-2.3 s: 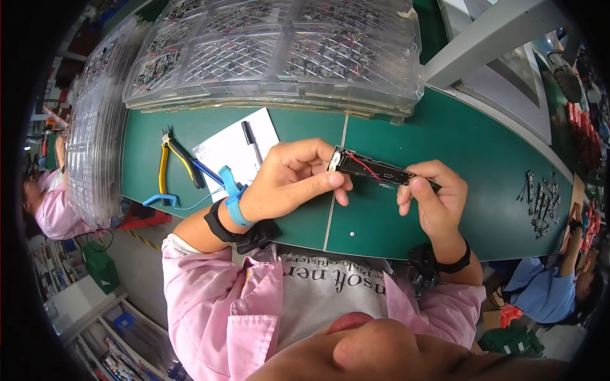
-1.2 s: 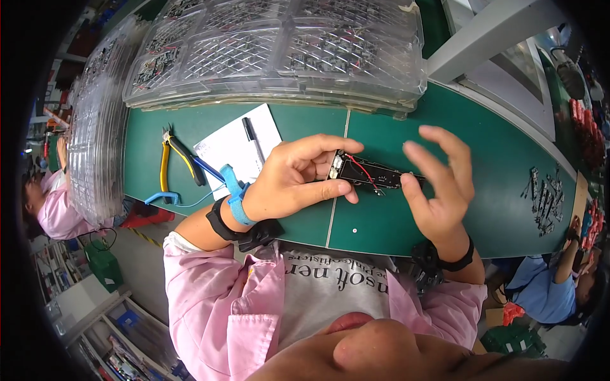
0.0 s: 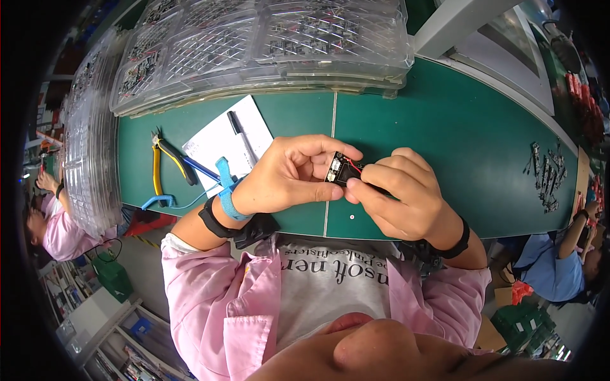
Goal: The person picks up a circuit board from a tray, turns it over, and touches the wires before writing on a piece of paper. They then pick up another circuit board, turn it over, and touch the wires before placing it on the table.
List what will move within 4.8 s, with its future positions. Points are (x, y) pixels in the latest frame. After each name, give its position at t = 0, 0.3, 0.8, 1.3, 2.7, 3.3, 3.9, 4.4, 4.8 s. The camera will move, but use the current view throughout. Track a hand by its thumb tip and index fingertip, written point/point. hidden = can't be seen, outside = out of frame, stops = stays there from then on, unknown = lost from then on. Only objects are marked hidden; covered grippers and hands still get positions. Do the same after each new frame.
black circuit board with red wires: (356, 173) (354, 173) (355, 167) (345, 203) (509, 130) (512, 136) stops
blue ballpoint pen: (203, 170) (203, 170) (203, 170) (203, 170) (203, 170) (182, 164) (232, 131) (245, 128) (241, 130)
white sheet of paper: (225, 143) (225, 143) (225, 143) (225, 143) (225, 143) (216, 144) (238, 172) (242, 171) (242, 168)
left hand: (342, 198)/(359, 155) (341, 194)/(359, 151) (336, 180)/(351, 149) (318, 194)/(343, 180) (220, 185)/(214, 154) (189, 188)/(183, 171) (238, 205)/(228, 187) (235, 205)/(223, 187) (233, 203)/(224, 188)
right hand: (361, 193)/(354, 182) (369, 197)/(366, 186) (382, 179)/(387, 172) (406, 158)/(403, 156) (510, 141)/(512, 134) (225, 181)/(216, 171) (208, 150)/(213, 147) (217, 145)/(230, 148) (211, 149)/(225, 148)

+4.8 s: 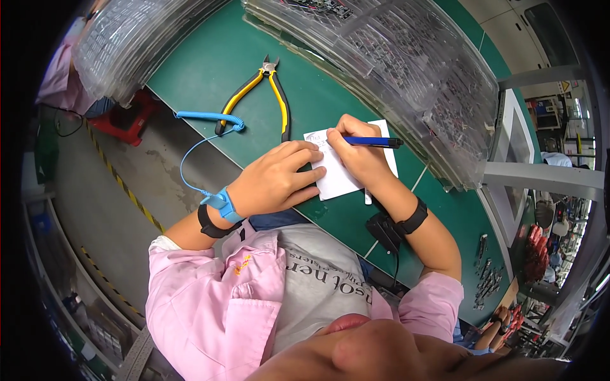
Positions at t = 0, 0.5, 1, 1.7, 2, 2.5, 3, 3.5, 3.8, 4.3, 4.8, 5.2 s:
blue ballpoint pen: (368, 141) (366, 138) (364, 137) (367, 192) (337, 181) (337, 181) (337, 181) (337, 181) (337, 181) (390, 164) (382, 151) (378, 150)
white sheet of paper: (340, 167) (341, 165) (341, 165) (347, 155) (347, 155) (347, 155) (347, 155) (347, 155) (347, 155) (343, 163) stops
clear plastic compartment tray: (400, 55) (400, 55) (400, 55) (400, 55) (400, 55) (421, 46) (430, 52) (409, 65) stops
left hand: (314, 189)/(321, 171) (311, 188)/(323, 171) (311, 188)/(323, 171) (311, 167)/(322, 151) (378, 126)/(398, 107) (427, 150)/(455, 140) (440, 143)/(460, 136) (436, 159)/(462, 147) (310, 195)/(323, 175) (308, 185)/(315, 156) (314, 199)/(328, 165) (318, 203)/(330, 167)
right hand: (331, 130)/(341, 141) (330, 129)/(339, 138) (330, 130)/(339, 139) (377, 183)/(376, 166) (460, 181)/(475, 170) (472, 191)/(472, 179) (480, 193)/(476, 176) (488, 197)/(486, 189) (378, 193)/(374, 182) (353, 139)/(344, 127) (345, 137)/(354, 144) (343, 135)/(357, 146)

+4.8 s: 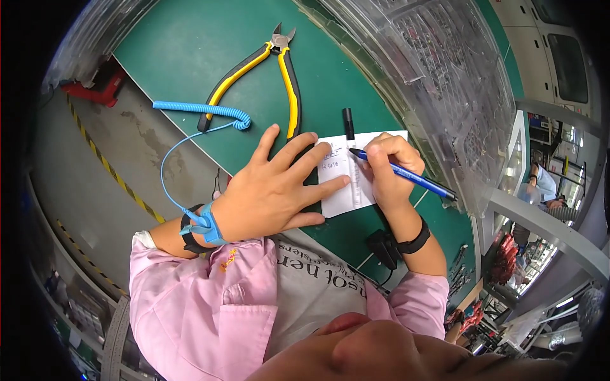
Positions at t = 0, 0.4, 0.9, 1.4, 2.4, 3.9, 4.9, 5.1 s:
black circuit board with red wires: hidden hidden hidden hidden outside (438, 228) (447, 251) (447, 251)
blue ballpoint pen: (402, 172) (398, 171) (399, 175) (412, 160) (398, 164) stops
white sheet of paper: (355, 175) (353, 176) (351, 176) (352, 173) (363, 151) stops
left hand: (316, 214)/(338, 180) (320, 219)/(340, 179) (321, 216)/(340, 179) (320, 214)/(340, 177) outside (434, 223)/(445, 204) (439, 257)/(458, 236) (436, 261)/(458, 239)
right hand: (363, 147)/(373, 158) (361, 143)/(375, 161) (359, 146)/(373, 164) (383, 136)/(388, 149) (433, 242)/(435, 236) (445, 248)/(444, 234) (456, 265)/(455, 251) (456, 264)/(454, 250)

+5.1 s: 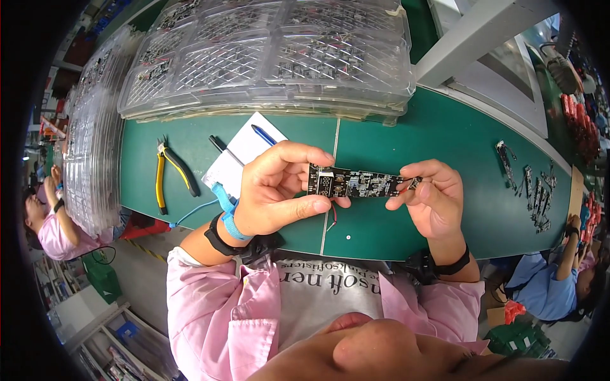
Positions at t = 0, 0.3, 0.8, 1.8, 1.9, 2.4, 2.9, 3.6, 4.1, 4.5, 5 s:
black circuit board with red wires: (356, 183) (356, 184) (361, 186) (361, 184) (361, 186) (360, 188) (351, 227) (330, 226) (328, 229) (361, 181) (534, 162)
left hand: (324, 208)/(327, 160) (322, 211)/(328, 161) (325, 207)/(336, 153) (334, 201)/(339, 150) (334, 200)/(332, 157) (335, 207)/(331, 162) (334, 216)/(351, 187) (318, 201)/(339, 183) (314, 203)/(337, 187) (340, 198)/(355, 160) (236, 163)/(234, 116)
right hand: (425, 185)/(406, 169) (424, 185)/(404, 168) (405, 206)/(408, 173) (410, 183)/(399, 197) (410, 186)/(398, 198) (411, 188)/(399, 197) (393, 191)/(382, 182) (391, 187)/(382, 179) (401, 188)/(392, 184) (379, 197)/(366, 184) (536, 165)/(535, 160)

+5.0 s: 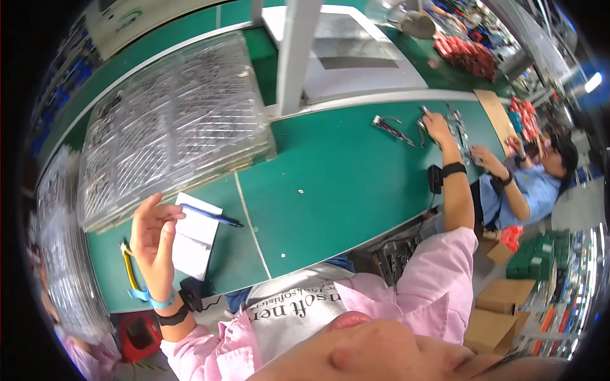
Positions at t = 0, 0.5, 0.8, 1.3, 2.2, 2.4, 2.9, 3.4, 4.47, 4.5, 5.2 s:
black circuit board with red wires: hidden hidden (105, 189) (102, 200) (105, 205) (210, 218) (246, 199) (248, 198) (248, 200) (249, 200) (251, 204)
left hand: (173, 223)/(162, 195) (86, 200)/(80, 190) (99, 196)/(97, 186) (105, 205)/(101, 198) (105, 196)/(97, 184) (199, 215)/(182, 202) (229, 219)/(220, 191) (228, 219)/(220, 192) (233, 226)/(223, 186) (233, 226)/(223, 186) (234, 230)/(224, 193)
right hand: (428, 115)/(426, 112) (328, 150)/(320, 137) (279, 191)/(271, 181) (275, 198)/(268, 194) (279, 201)/(270, 196) (250, 216)/(238, 194) (293, 176)/(278, 176) (298, 169)/(281, 176) (286, 198)/(285, 190) stops

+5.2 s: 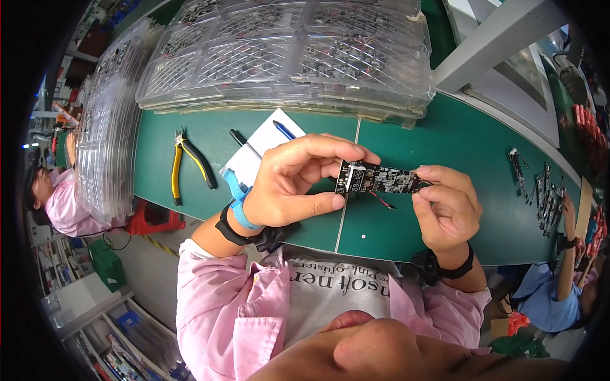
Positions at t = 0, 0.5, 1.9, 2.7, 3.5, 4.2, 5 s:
black circuit board with red wires: (379, 179) (367, 181) (361, 181) (366, 179) (358, 201) (318, 220) (557, 219)
left hand: (343, 201)/(359, 152) (339, 201)/(355, 151) (336, 196)/(352, 153) (340, 199)/(355, 144) (350, 176)/(359, 177) (349, 222)/(352, 222) (233, 141)/(238, 130)
right hand: (416, 191)/(426, 188) (415, 195)/(427, 192) (413, 194)/(423, 194) (414, 197)/(424, 188) (408, 186)/(398, 157) (387, 214)/(376, 201) (562, 214)/(569, 218)

